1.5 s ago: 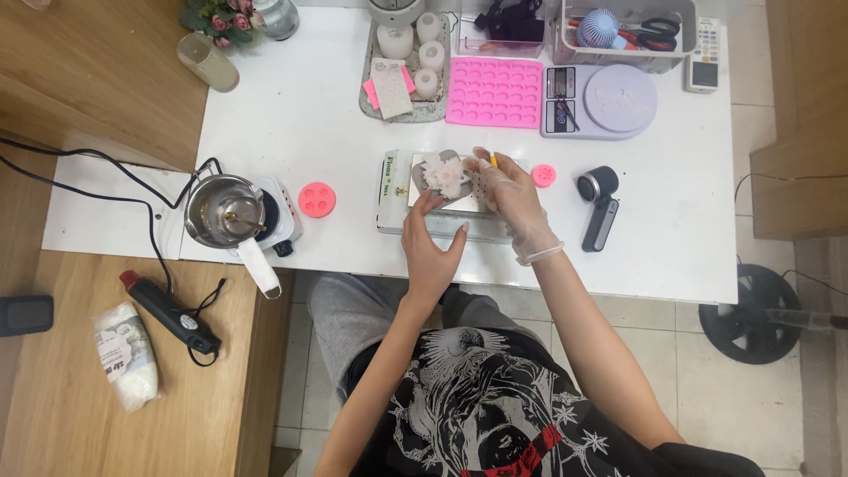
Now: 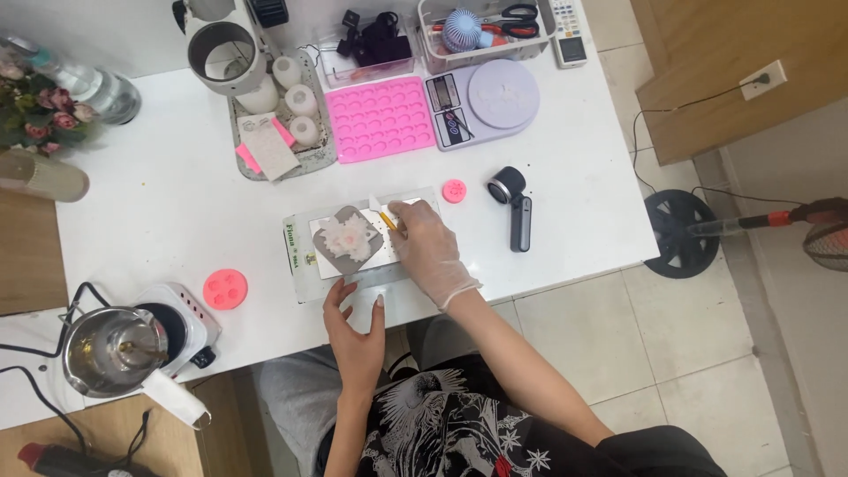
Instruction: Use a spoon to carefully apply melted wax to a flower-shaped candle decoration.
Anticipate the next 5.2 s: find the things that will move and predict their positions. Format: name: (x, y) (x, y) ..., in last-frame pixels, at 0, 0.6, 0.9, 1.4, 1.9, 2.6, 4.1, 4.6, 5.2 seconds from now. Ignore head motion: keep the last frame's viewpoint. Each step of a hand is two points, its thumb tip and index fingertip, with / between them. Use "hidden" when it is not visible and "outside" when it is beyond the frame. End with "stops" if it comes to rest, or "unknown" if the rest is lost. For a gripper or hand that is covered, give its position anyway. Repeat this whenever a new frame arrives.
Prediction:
wax flower on gray square base: (348, 238) (348, 238) (348, 238) (348, 238) (348, 238) (348, 238) (353, 226) stops
small white wax petal: hidden hidden hidden (546, 105) (498, 124) (393, 214) (389, 203) stops
left hand: (379, 302)/(339, 279) (382, 300)/(348, 279) (388, 297)/(353, 273) (394, 292)/(362, 266) (397, 297)/(366, 272) (395, 305)/(367, 280) (387, 248)/(312, 219) (386, 233)/(316, 211) (389, 231)/(304, 206)
right hand: (394, 233)/(394, 207) (522, 138)/(524, 136) (540, 94)/(541, 115) (545, 100)/(553, 105) (501, 124)/(507, 119) (407, 217)/(403, 212) (390, 202)/(399, 215) (391, 204)/(398, 208) (389, 203)/(397, 205)

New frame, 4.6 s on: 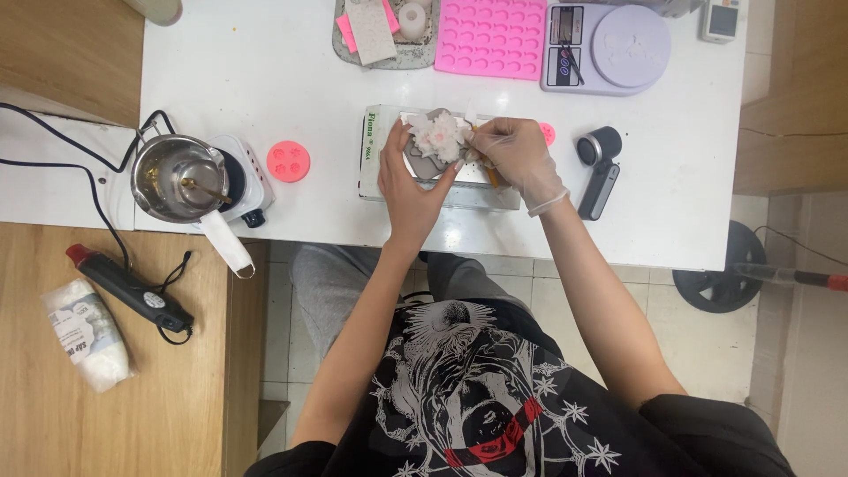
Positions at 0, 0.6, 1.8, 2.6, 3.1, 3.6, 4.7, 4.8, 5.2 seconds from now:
gold spoon: (205, 189) (205, 189) (205, 189) (205, 189) (205, 189) (205, 189) (205, 189) (205, 189) (187, 186)
small white wax petal: (466, 135) (464, 134) (475, 130) (494, 134) (520, 137) (497, 141) stops
left hand: (458, 166)/(397, 121) (460, 165)/(385, 112) (450, 175)/(386, 118) (443, 193)/(375, 140) (387, 270)/(326, 236) (266, 284)/(217, 287) (229, 220)/(254, 216) (222, 218)/(247, 212) (225, 213)/(248, 217)
right hand: (471, 138)/(474, 144) (468, 136)/(472, 142) (482, 130)/(485, 138) (501, 142)/(499, 143) (517, 144)/(529, 148) (510, 145)/(514, 136) (249, 227)/(243, 197) (228, 219)/(221, 183) (204, 199)/(216, 190)

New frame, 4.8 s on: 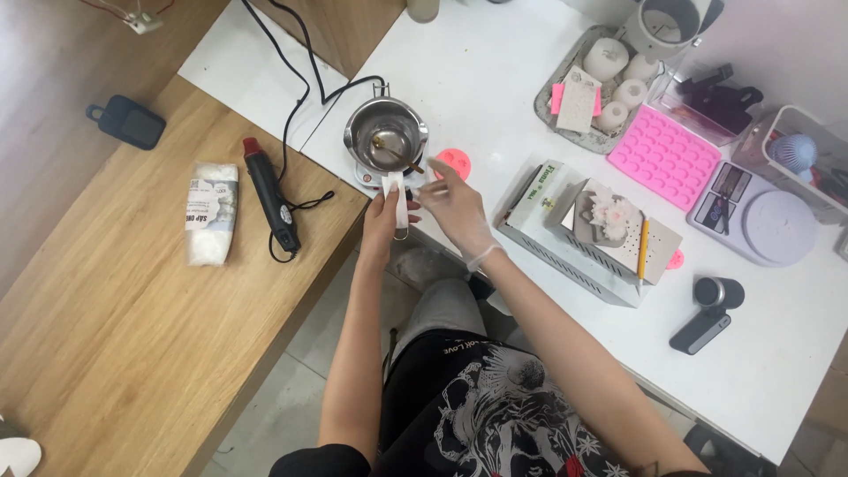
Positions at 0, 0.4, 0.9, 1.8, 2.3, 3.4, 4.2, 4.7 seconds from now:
gold spoon: (398, 155) (400, 156) (391, 128) (421, 163) (512, 160) (665, 247) (664, 244) (674, 242)
steel melting pot with white handle: (386, 136) (384, 136) (385, 136) (395, 139) (407, 139) stops
left hand: (392, 190)/(404, 196) (400, 189)/(410, 201) (405, 192)/(413, 204) (409, 195)/(413, 206) (377, 208)/(357, 202) (491, 247)/(472, 227) (487, 253)/(471, 233) (486, 253)/(470, 235)
right hand: (422, 197)/(430, 168) (409, 171)/(416, 170) (399, 122)/(398, 112) (460, 143)/(441, 155) (565, 151)/(532, 161) (721, 257)/(684, 253) (718, 250)/(676, 248) (731, 251)/(688, 248)

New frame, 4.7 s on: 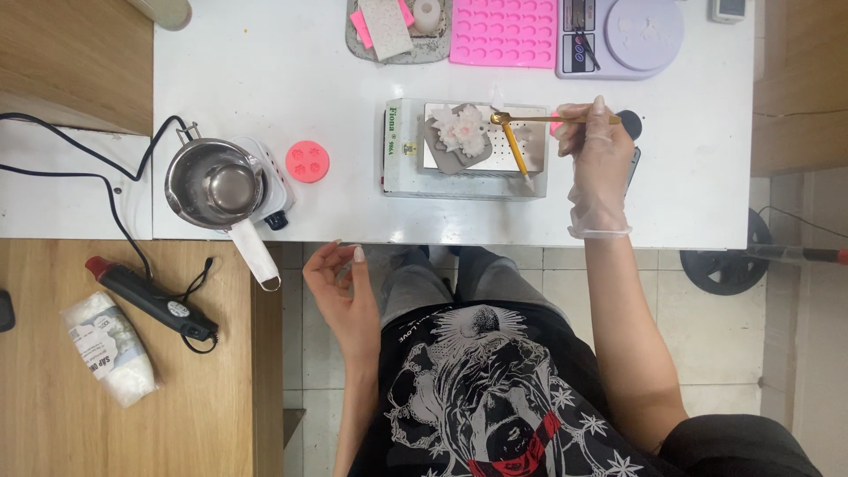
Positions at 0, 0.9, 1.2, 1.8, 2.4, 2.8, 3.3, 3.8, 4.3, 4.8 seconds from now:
wax flower on gray square base: (458, 136) (458, 136) (458, 136) (458, 136) (458, 136) (458, 136) (458, 136) (458, 136) (458, 136) (468, 111)
gold spoon: (546, 119) (534, 129) (531, 130) (536, 125) (241, 184) (236, 179) stops
small white wax petal: (525, 134) (525, 134) (525, 134) (525, 134) (525, 134) (525, 134) (525, 131) (542, 108) (557, 109) (514, 106)
left hand: (359, 255)/(335, 244) (360, 259)/(336, 246) (360, 258)/(337, 247) (359, 259)/(337, 246) (366, 266)/(349, 256) (363, 270)/(341, 257) (396, 242)/(378, 227) (434, 184)/(413, 167) (436, 164)/(415, 145) (456, 142)/(428, 108)
right hand: (603, 100)/(564, 117) (583, 109)/(547, 127) (574, 109)/(540, 127) (580, 116)/(548, 124) (256, 176)/(246, 180) (271, 226)/(262, 204) (531, 130)/(553, 125) (544, 110)/(553, 110) (558, 107)/(561, 116) (522, 105)/(517, 103)

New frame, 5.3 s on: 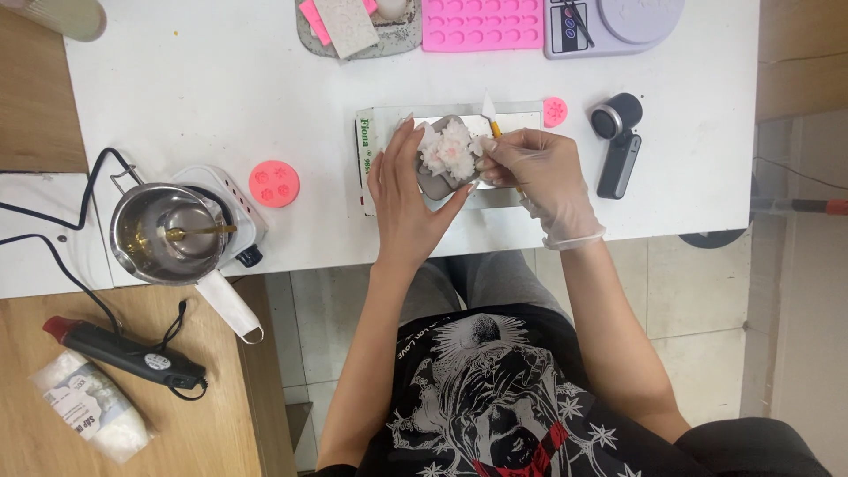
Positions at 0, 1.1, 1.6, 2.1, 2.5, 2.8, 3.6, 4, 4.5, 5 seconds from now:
wax flower on gray square base: (448, 155) (444, 156) (444, 157) (447, 159) (441, 165) (438, 171) (445, 185) (445, 170) (438, 149) (421, 164)
left hand: (469, 189)/(419, 127) (464, 182)/(416, 125) (465, 183)/(416, 125) (466, 186)/(416, 127) (464, 202)/(407, 145) (442, 252)/(384, 205) (433, 305)/(406, 280) (478, 226)/(474, 172) (471, 199)/(463, 146) (449, 206)/(450, 124)
right hand: (491, 143)/(489, 150) (479, 147)/(485, 158) (478, 147)/(487, 158) (491, 142)/(496, 151) (498, 183)/(514, 185) (469, 221)/(496, 222) (513, 231)/(528, 228) (533, 245)/(543, 243) (541, 231)/(550, 232) (564, 214)/(569, 210)

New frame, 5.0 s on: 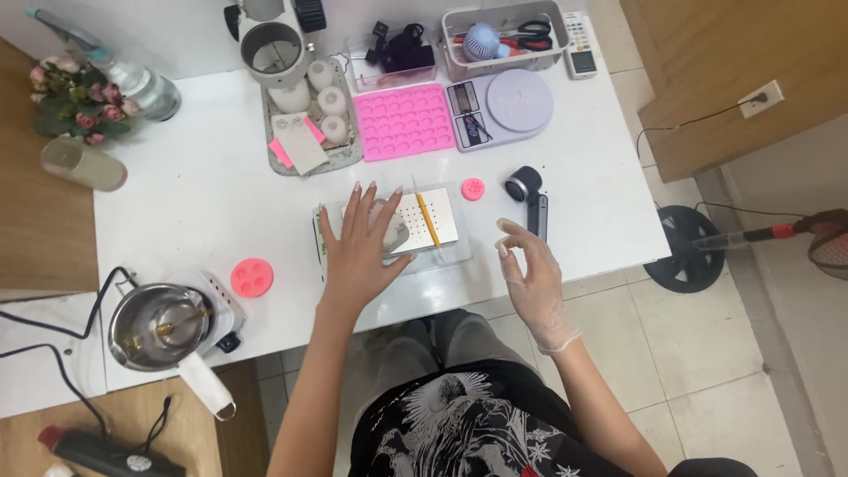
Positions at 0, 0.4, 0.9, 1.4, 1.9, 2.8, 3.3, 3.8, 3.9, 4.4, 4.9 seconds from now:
wax flower on gray square base: (380, 228) (385, 229) (390, 214) (395, 205) (394, 202) (392, 222) (389, 226) (386, 222) stops
small white wax petal: hidden hidden hidden hidden hidden (423, 237) (418, 226) (414, 225) (413, 224) stops
left hand: (410, 259)/(397, 194) (380, 261)/(389, 198) (400, 242)/(387, 185) (392, 246)/(391, 181) (393, 238)/(385, 183) (415, 249)/(360, 206) (412, 248)/(355, 211) (406, 240)/(356, 208) stops
right hand: (500, 250)/(505, 247) (536, 216)/(539, 213) (535, 104)/(538, 95) (536, 79)/(546, 70) (533, 80)/(536, 83) (436, 236)/(435, 224) (426, 222)/(424, 213) (423, 222)/(419, 216) (420, 222)/(416, 216) (414, 219)/(413, 211) (415, 218)/(417, 208)

